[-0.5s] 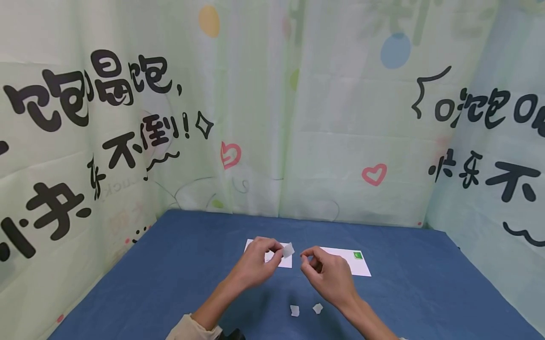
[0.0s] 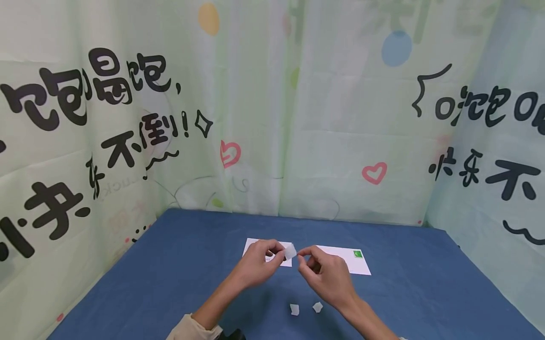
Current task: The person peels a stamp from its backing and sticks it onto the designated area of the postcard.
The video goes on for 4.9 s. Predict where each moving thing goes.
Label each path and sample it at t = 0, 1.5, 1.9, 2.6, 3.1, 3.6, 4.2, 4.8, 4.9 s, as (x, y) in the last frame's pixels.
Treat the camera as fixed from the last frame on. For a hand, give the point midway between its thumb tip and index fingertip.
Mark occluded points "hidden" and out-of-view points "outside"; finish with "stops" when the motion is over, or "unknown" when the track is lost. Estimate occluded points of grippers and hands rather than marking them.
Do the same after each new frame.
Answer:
left hand: (293, 252) (296, 256) (297, 257) (290, 251) (281, 244) (273, 241) (263, 241) stops
right hand: (305, 257) (300, 263) (301, 262) (304, 258) (307, 257) (304, 254) (300, 251) (298, 246) (298, 245)

